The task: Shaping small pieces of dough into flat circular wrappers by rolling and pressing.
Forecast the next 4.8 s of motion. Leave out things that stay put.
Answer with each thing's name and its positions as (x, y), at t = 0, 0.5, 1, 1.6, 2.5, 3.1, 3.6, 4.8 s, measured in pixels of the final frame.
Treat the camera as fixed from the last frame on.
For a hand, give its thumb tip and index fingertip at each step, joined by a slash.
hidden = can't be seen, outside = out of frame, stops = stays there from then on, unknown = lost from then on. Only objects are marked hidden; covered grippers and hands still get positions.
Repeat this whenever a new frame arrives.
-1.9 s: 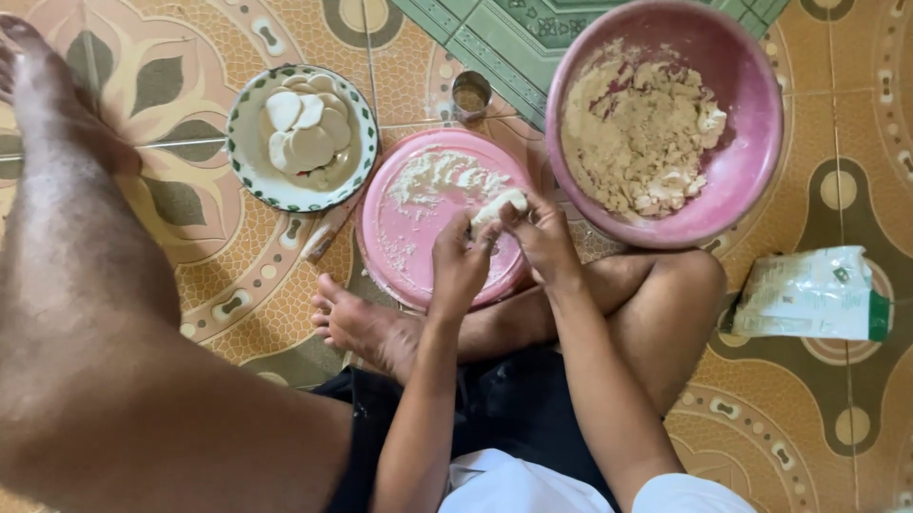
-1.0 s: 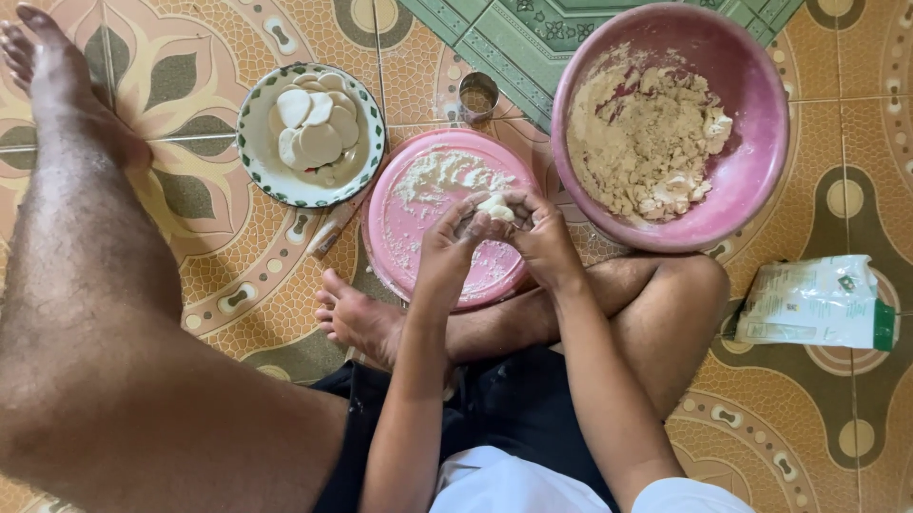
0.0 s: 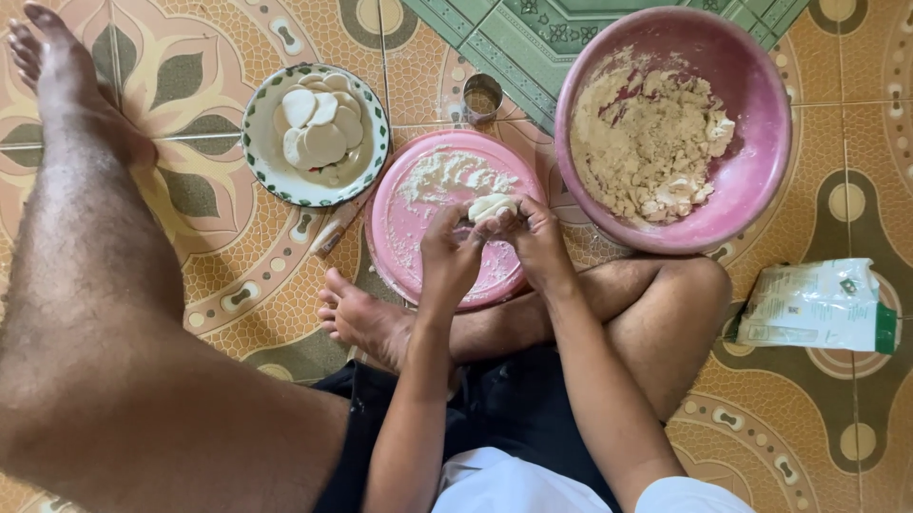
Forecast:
white dough piece: (492, 208) (483, 211) (485, 204) (485, 208) (473, 203) (467, 217) (481, 221) (593, 120)
left hand: (502, 222)/(482, 205) (481, 217)/(482, 218) (491, 220)/(485, 215) (492, 226)/(487, 214) (489, 219)/(482, 207) (462, 215)/(463, 203) (477, 218)/(476, 208) (584, 115)/(590, 103)
right hand: (496, 204)/(490, 205) (487, 205)/(483, 211) (499, 196)/(495, 198) (488, 194)/(488, 208) (486, 199)/(488, 210) (485, 206)/(483, 197) (539, 207)/(542, 201) (604, 165)/(604, 143)

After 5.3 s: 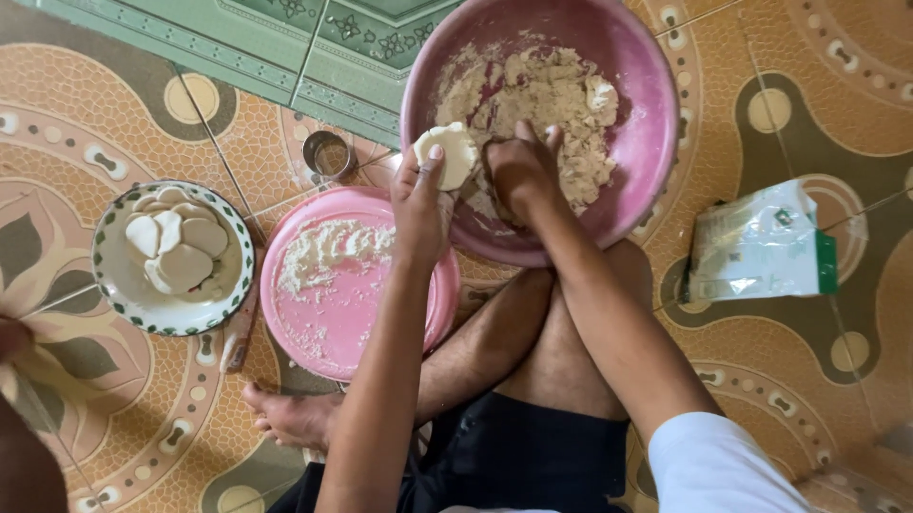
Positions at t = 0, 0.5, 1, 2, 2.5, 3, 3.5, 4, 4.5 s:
white dough piece: (447, 155) (451, 159) (453, 161) (459, 163) (454, 163) (455, 164) (460, 168) (462, 174) (478, 182)
small pinch of dough: hidden hidden hidden hidden hidden (506, 152) (487, 159) hidden hidden
left hand: (434, 154)/(438, 137) (443, 160)/(447, 142) (445, 161)/(447, 144) (452, 161)/(454, 144) (443, 161)/(447, 143) (445, 163)/(451, 146) (446, 161)/(459, 151) (470, 174)/(468, 164) (470, 169)/(470, 167)
right hand: (505, 174)/(496, 177) (507, 182)/(503, 171) (503, 192)/(496, 178) (493, 210)/(496, 205) (490, 194)/(494, 184) (529, 147)/(520, 138) (492, 167)/(500, 149) (487, 173)/(483, 155) (484, 203)/(483, 164)

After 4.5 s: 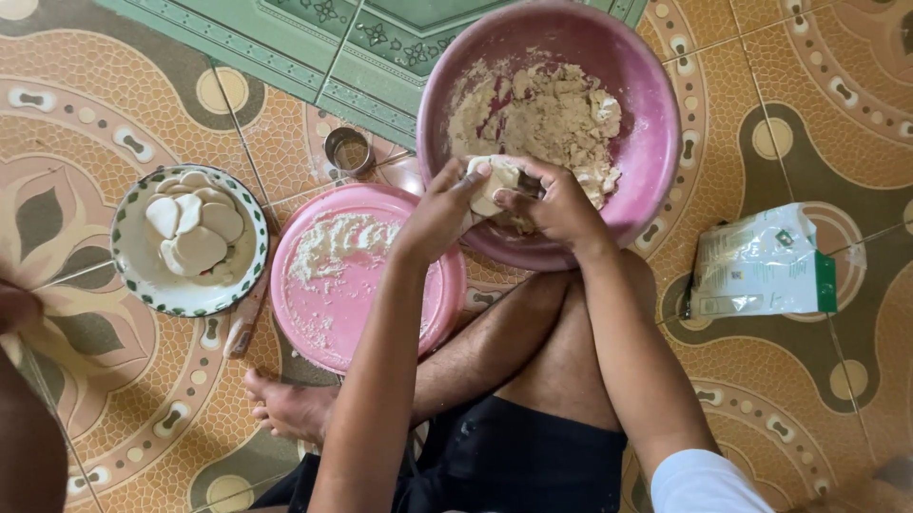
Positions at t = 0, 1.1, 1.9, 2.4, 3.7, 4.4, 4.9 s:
white dough piece: (492, 182) (505, 178) (551, 177) (547, 182) (543, 184) (491, 326) (413, 311)
left hand: (485, 169)/(485, 167) (498, 187)/(497, 181) (531, 191)/(514, 127) (514, 189)/(501, 142) (533, 186)/(516, 156) (418, 294)/(406, 263) (387, 346)/(376, 330)
right hand: (497, 203)/(498, 165) (504, 192)/(516, 131) (576, 129)/(555, 184) (599, 124)/(559, 168) (594, 125)/(541, 148) (556, 237)/(494, 307) (421, 282)/(411, 285)

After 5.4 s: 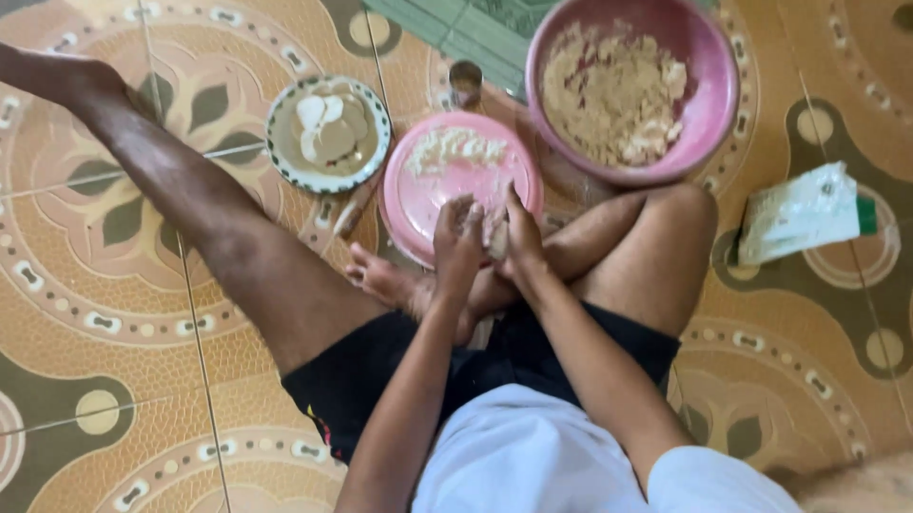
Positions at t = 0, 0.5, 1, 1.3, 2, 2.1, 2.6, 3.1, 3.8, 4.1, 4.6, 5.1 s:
white dough piece: (496, 235) (472, 226) (478, 238) (482, 237) (493, 231) (493, 230) (476, 207) (505, 230) (501, 218) (503, 223) (515, 234) (508, 216)
left hand: (480, 209)/(472, 197) (440, 223)/(453, 222) (441, 216)/(457, 214) (441, 215)/(454, 212) (442, 216)/(454, 214) (447, 214)/(457, 213) (441, 213)/(449, 214) stops
right hand: (514, 185)/(499, 219) (481, 198)/(465, 202) (480, 186)/(485, 229) (498, 180)/(487, 224) (517, 178)/(505, 223) (519, 178)/(507, 223) (490, 186)/(483, 189) (524, 171)/(508, 215) (538, 177)/(504, 192) (520, 171)/(489, 184) (562, 171)/(521, 209) (538, 177)/(513, 185)

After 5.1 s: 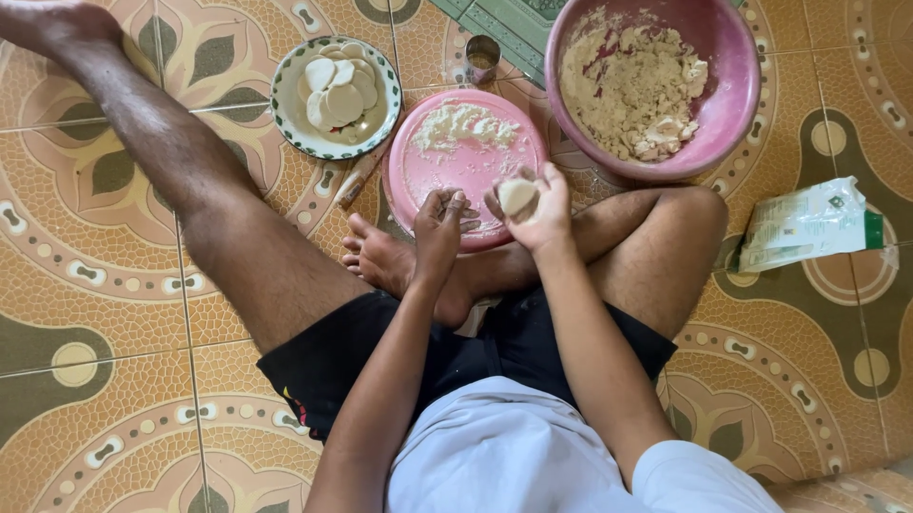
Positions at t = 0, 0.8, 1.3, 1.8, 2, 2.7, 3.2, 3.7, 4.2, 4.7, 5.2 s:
white dough piece: (516, 197) (515, 207) (496, 180) (508, 201) (519, 205) (518, 182) (518, 203) (514, 205) (495, 179) (518, 203) (511, 203)
right hand: (550, 159)/(524, 165) (563, 148)/(527, 190) (509, 156)/(507, 166) (542, 139)/(504, 170) (556, 144)/(524, 185) (537, 149)/(515, 158) (563, 150)/(524, 179) (553, 153)/(523, 171) (512, 152)/(498, 151) (554, 139)/(520, 182) (550, 139)/(508, 189)

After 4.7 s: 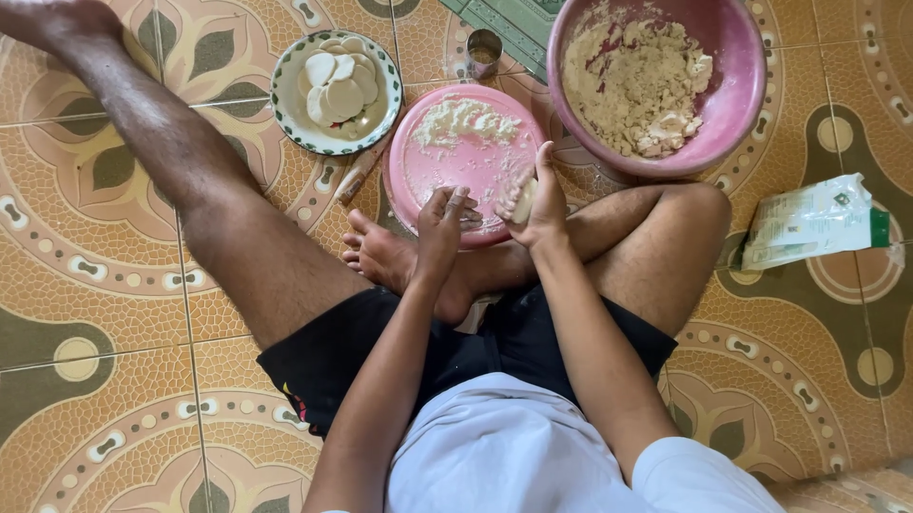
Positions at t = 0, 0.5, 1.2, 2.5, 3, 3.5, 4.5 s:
white dough piece: (524, 200) (517, 200) (521, 196) (508, 197) (521, 192) (517, 180) (513, 187)
left hand: (459, 188)/(466, 191) (459, 188)/(465, 192) (458, 187)/(464, 190) (455, 187)/(459, 188) (460, 189)/(466, 192) (489, 203)/(482, 199) (481, 196)/(474, 190)
right hand: (562, 136)/(526, 179) (557, 136)/(514, 186) (543, 142)/(513, 173) (541, 144)/(496, 167) (555, 147)/(520, 173) (520, 150)/(504, 155) (513, 164)/(514, 154)

